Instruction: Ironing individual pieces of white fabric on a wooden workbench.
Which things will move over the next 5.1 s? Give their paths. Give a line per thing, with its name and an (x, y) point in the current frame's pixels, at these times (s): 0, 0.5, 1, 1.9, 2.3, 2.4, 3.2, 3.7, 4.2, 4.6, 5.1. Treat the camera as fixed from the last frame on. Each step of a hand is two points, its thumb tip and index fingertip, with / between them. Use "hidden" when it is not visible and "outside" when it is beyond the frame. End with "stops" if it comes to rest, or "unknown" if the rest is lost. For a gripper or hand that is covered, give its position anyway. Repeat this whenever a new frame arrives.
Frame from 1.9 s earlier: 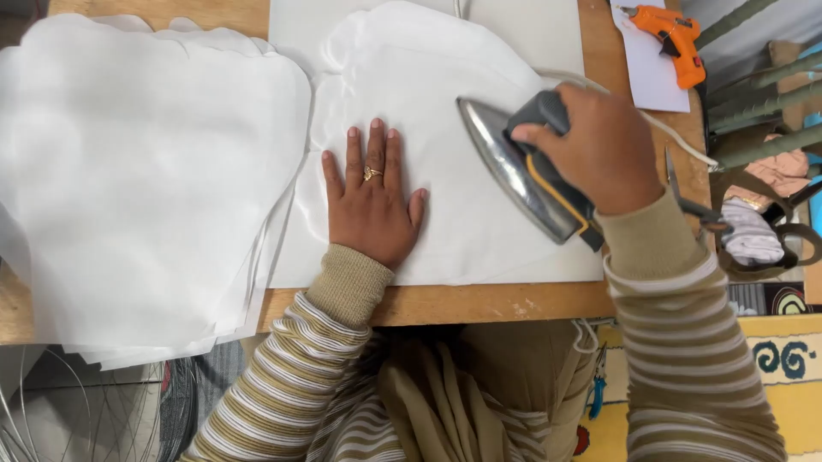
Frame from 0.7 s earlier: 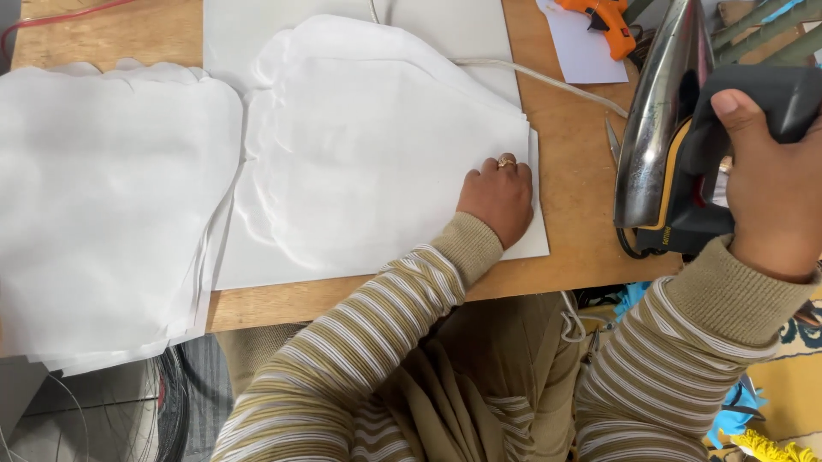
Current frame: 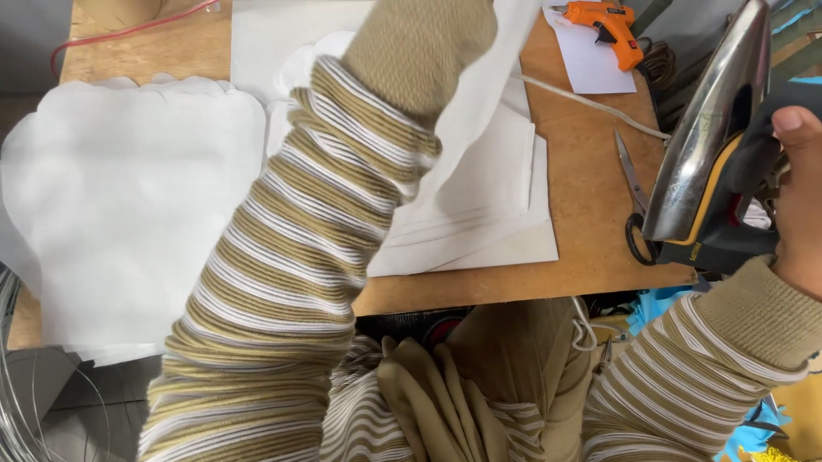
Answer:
grey and chrome clothes iron: (726, 154) (708, 163) (577, 146) (501, 155) (395, 156) (390, 160) (432, 141) (632, 145) (613, 161) (503, 135) (489, 154)
white petal-shaped fabric piece: (434, 137) (407, 98) (412, 187) (400, 163) (377, 175) (372, 179) (395, 165) (422, 159) (413, 148) (395, 157) (387, 160)
right hand: (774, 116)/(768, 128) (753, 122)/(751, 116) (581, 97)/(628, 92) (486, 120)/(515, 104) (372, 127)/(416, 118) (365, 133)/(410, 123) (417, 106)/(446, 103) (644, 92)/(678, 94) (620, 117)/(647, 113) (489, 102)/(513, 86) (472, 119)/(507, 121)

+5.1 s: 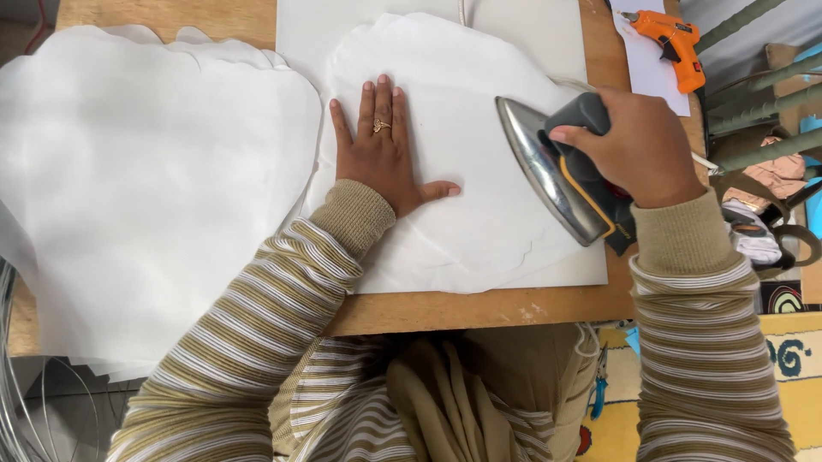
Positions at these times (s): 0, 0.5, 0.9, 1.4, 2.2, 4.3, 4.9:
grey and chrome clothes iron: (565, 169) (532, 129) (499, 133) (619, 144) (479, 206) (740, 235) (640, 161)
white petal-shaped fabric piece: (450, 160) (450, 160) (450, 160) (450, 160) (450, 160) (454, 107) (431, 175)
left hand: (462, 190)/(396, 89) (473, 191)/(397, 90) (472, 199)/(396, 92) (425, 121)/(395, 88) (389, 87)/(405, 56) (529, 174)/(533, 204) (501, 285)/(509, 267)
right hand: (554, 131)/(590, 137) (520, 83)/(559, 77) (477, 93)/(535, 85) (603, 98)/(658, 109) (473, 216)/(494, 181) (756, 203)/(759, 200) (635, 129)/(679, 107)

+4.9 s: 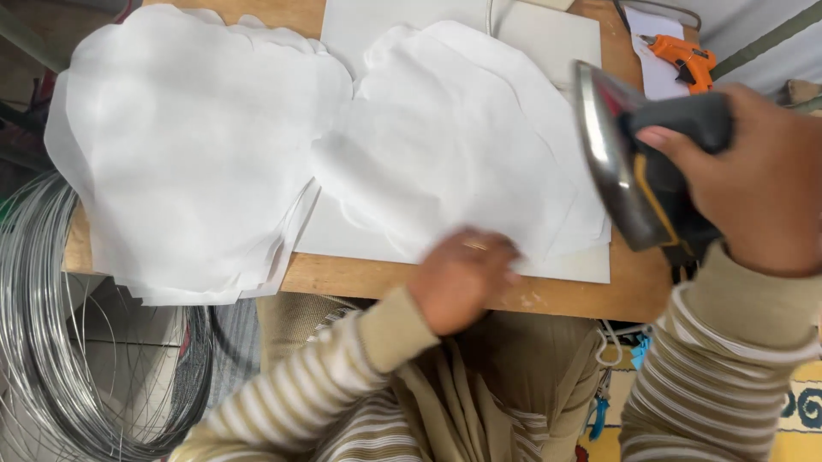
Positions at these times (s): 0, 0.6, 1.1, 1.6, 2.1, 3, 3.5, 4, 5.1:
grey and chrome clothes iron: (645, 164) (453, 177) (510, 178) (462, 187) (433, 199) (446, 219) (484, 208) (500, 229) (462, 144)
white petal-shaped fabric piece: (450, 160) (429, 185) (435, 172) (428, 161) stops
left hand: (505, 269)/(514, 253) (348, 174)/(315, 169) (338, 192)/(313, 164) (397, 241)/(330, 165) (403, 268)/(324, 167) (398, 141)/(422, 114) (396, 140)/(417, 109) (399, 142)/(417, 105) (433, 320)/(447, 226)
right hand: (642, 133)/(684, 116) (445, 151)/(471, 124) (495, 146)/(536, 140) (448, 178)/(486, 157) (423, 204)/(460, 177) (445, 246)/(461, 214) (484, 219)/(512, 196) (506, 257)/(505, 220) (448, 131)/(481, 100)

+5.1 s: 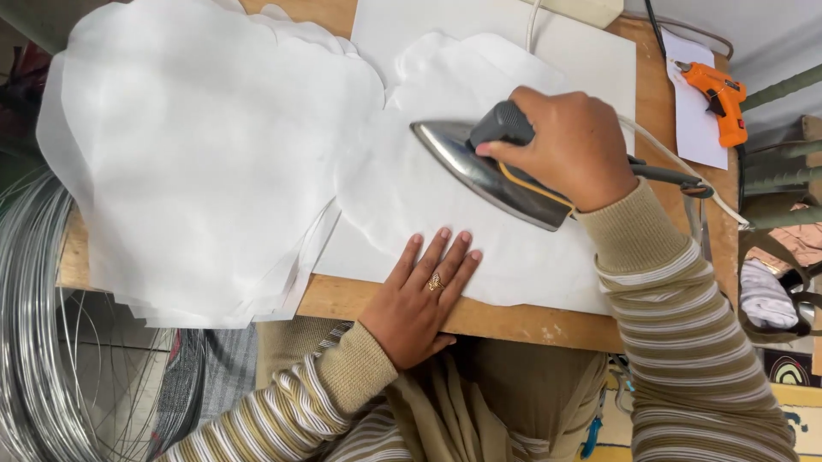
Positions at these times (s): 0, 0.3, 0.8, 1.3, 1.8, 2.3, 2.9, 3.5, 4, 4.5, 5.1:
grey and chrome clothes iron: (498, 167) (522, 144) (500, 173) (520, 123) (463, 183) (502, 115) (562, 134) (535, 161) (585, 181) (591, 178) (618, 184)
left hand: (453, 346)/(479, 253) (454, 346)/(480, 253) (457, 294)/(482, 254) (450, 299)/(480, 255) (454, 301)/(480, 256) (456, 300)/(481, 254) (455, 296)/(480, 254) (455, 296)/(483, 254) (455, 295)/(484, 254) (482, 346)/(487, 254) (555, 299)/(557, 271)
right hand: (485, 152)/(522, 122) (503, 113)/(566, 108) (487, 173)/(516, 146) (499, 91)/(557, 84) (463, 189)/(484, 158) (482, 83)/(540, 82) (546, 96)/(588, 101) (517, 129)/(587, 131) (570, 148)/(610, 148) (579, 142)/(631, 153) (619, 141)/(660, 157)

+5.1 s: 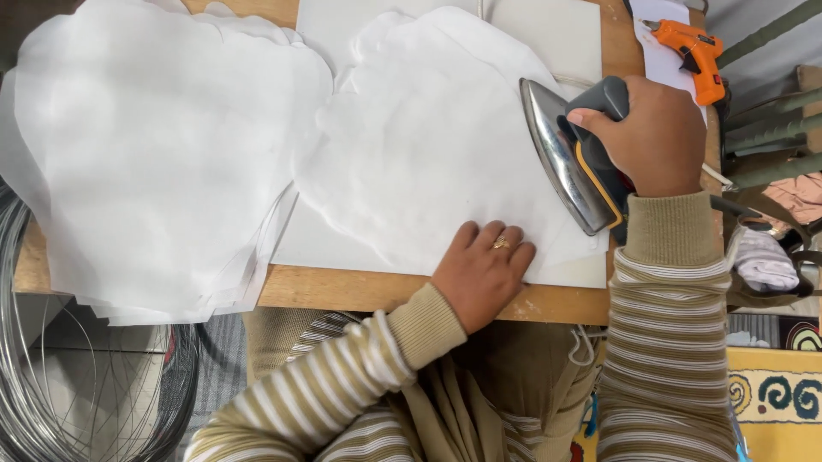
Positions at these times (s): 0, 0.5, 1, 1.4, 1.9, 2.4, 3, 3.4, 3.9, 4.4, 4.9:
grey and chrome clothes iron: (578, 157) (618, 160) (678, 167) (684, 170) (668, 165) (655, 165) (646, 170) (651, 175) (649, 170) (516, 162) (497, 153)
white petal-shaped fabric piece: (430, 164) (432, 165) (434, 156) (426, 156) (341, 86) (263, 15) (143, 119) (161, 161) (154, 169) stops
left hand: (520, 278)/(518, 250) (542, 255)/(527, 247) (539, 211)/(545, 214) (541, 178)/(534, 184) (291, 1)/(274, 16) outside (89, 198)/outside (161, 288)/(81, 272) (182, 350)/(77, 317) (422, 291)/(408, 227) (439, 299)/(414, 219)
right hand: (574, 111)/(617, 125) (628, 113)/(673, 128) (713, 135)/(739, 155) (716, 135)/(741, 145) (702, 133)/(735, 147) (684, 130)/(719, 152) (675, 134)/(714, 148) (677, 138)/(718, 134) (670, 134)/(704, 145) (502, 137)/(541, 119) (487, 127)/(521, 109)

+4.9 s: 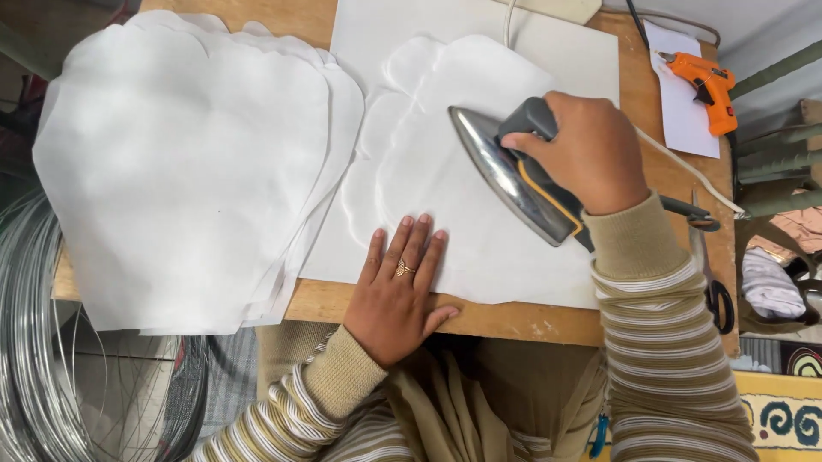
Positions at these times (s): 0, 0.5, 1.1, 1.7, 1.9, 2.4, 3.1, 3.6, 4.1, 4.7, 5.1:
grey and chrome clothes iron: (524, 171) (597, 172) (481, 192) (514, 163) (468, 184) (473, 155) (468, 178) (469, 168) (490, 152) (547, 125) (501, 118)
left hand: (463, 312)/(443, 232) (463, 307)/(444, 231) (460, 310)/(443, 242) (465, 309)/(435, 228) (464, 309)/(436, 233) (463, 310)/(436, 233) (464, 309)/(437, 231) (464, 309)/(437, 231) (469, 274)/(433, 191) (471, 234)/(444, 191) (466, 214)/(425, 151)
right hand: (516, 145)/(549, 129) (591, 135)/(612, 139) (474, 188)/(507, 165) (494, 148)/(547, 142) (457, 185)/(512, 156) (459, 155)/(519, 133) (463, 187)/(505, 158) (461, 172)/(508, 144) (474, 139)/(531, 125) (534, 99)/(582, 98) (483, 87)/(536, 84)

